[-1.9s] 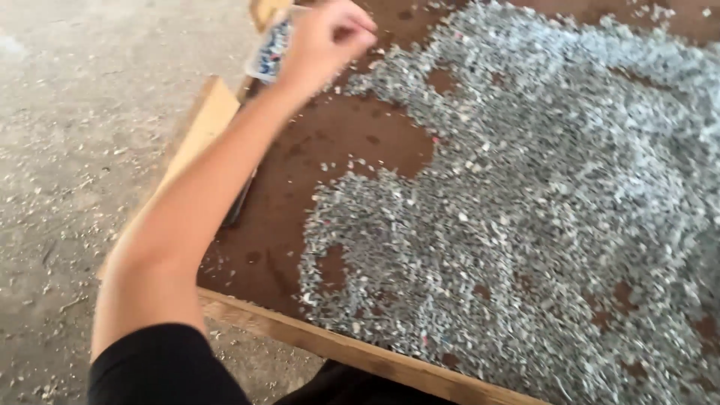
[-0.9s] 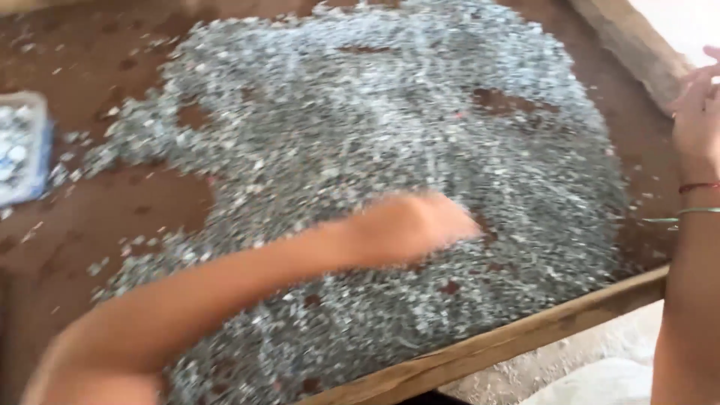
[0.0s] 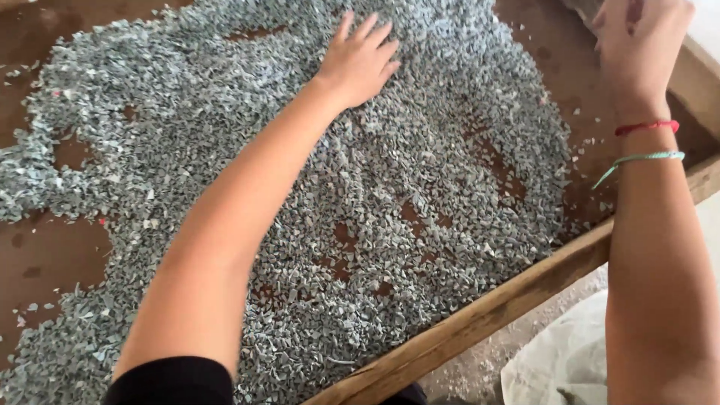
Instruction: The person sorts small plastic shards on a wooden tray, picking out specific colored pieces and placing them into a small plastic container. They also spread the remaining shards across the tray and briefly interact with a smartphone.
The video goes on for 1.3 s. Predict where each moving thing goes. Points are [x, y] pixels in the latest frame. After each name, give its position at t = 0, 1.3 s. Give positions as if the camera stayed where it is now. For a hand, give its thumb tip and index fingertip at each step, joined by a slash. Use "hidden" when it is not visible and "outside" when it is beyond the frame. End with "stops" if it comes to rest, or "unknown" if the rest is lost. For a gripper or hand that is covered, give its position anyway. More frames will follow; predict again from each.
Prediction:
pile of grey plastic shards: [304, 180] [289, 174]
left hand: [400, 63]/[399, 40] [466, 72]/[462, 45]
right hand: outside/[600, 38] outside

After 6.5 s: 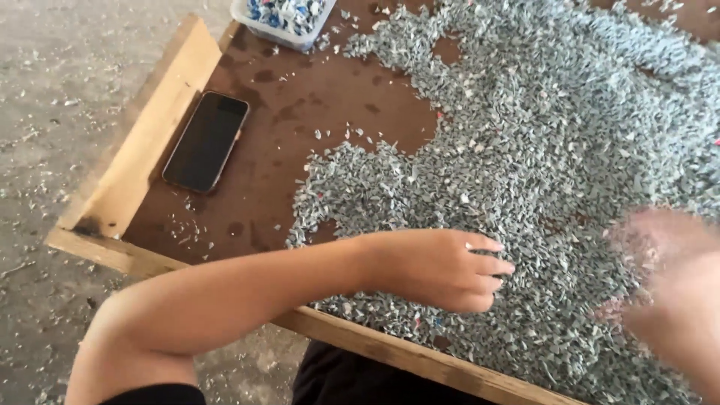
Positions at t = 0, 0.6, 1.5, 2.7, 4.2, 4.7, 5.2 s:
pile of grey plastic shards: [540, 180] [540, 180] [538, 176] [558, 172] [493, 169] [493, 169] [515, 175]
left hand: [476, 279]/[464, 293] [480, 292]/[462, 305] [386, 89]/[368, 50] [524, 45]/[533, 40] [391, 120]/[413, 115] [377, 107]/[351, 117] [442, 141]/[427, 112]
right hand: [635, 316]/[647, 215] [524, 281]/[522, 204] [472, 347]/[451, 313] [487, 336]/[463, 309] [582, 200]/[572, 184] [585, 216]/[571, 197] [582, 235]/[564, 207]

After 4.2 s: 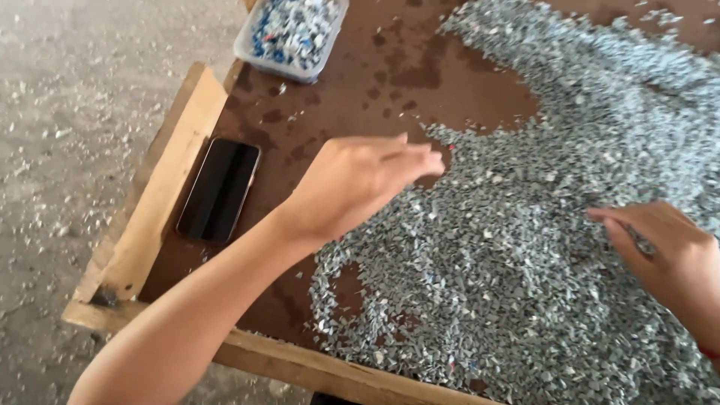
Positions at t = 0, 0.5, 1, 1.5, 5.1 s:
pile of grey plastic shards: [551, 219] [551, 219] [550, 229] [576, 221] [517, 266]
left hand: [413, 170]/[438, 167] [391, 148]/[364, 158] [461, 180]/[441, 148] [625, 327]/[633, 270] [393, 226]/[395, 220]
right hand: [606, 229]/[593, 213] [605, 239]/[589, 219] [608, 264]/[587, 236] [650, 251]/[624, 222] unknown

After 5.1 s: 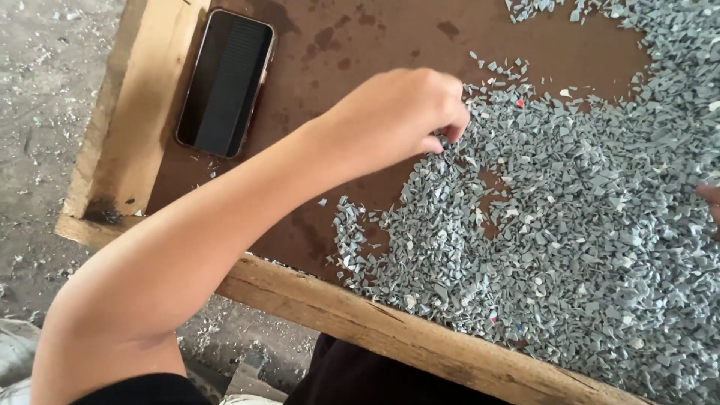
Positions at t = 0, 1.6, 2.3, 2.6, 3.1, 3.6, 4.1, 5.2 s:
pile of grey plastic shards: [574, 214] [574, 214] [574, 214] [574, 214] [574, 214] [578, 227] [550, 216] [557, 205]
left hand: [437, 152]/[441, 145] outside outside [463, 78]/[479, 109] [493, 121]/[486, 133] [459, 249]/[493, 267] [460, 183]/[505, 131] [460, 204]/[511, 160]

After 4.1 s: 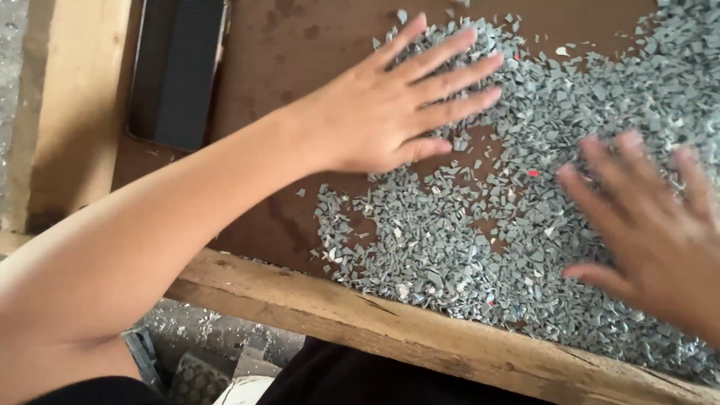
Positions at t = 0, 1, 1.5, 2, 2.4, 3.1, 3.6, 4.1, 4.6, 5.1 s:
pile of grey plastic shards: [551, 186] [562, 173] [535, 174] [585, 190] stops
left hand: [451, 155]/[499, 92] [451, 178]/[506, 125] [464, 104]/[508, 55] [465, 258]/[450, 267] [469, 252]/[448, 268] [466, 133]/[439, 176] [302, 56]/outside outside outside outside
right hand: [564, 272]/[565, 169] [644, 242]/[618, 157] unknown

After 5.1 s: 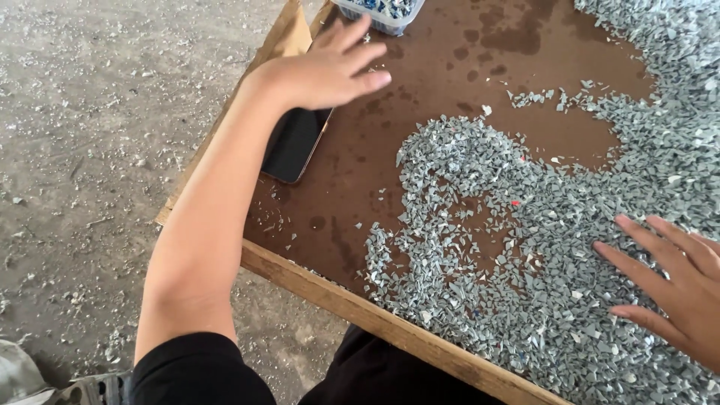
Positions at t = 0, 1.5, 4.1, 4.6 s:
pile of grey plastic shards: [579, 231] [590, 256] [579, 234] [579, 234]
left hand: [388, 72]/[382, 44] [303, 6]/[290, 20] [262, 59]/[258, 60] unknown
right hand: [614, 314]/[600, 243] [534, 257]/[541, 195] [610, 299]/[595, 270] [554, 316]/[536, 280]

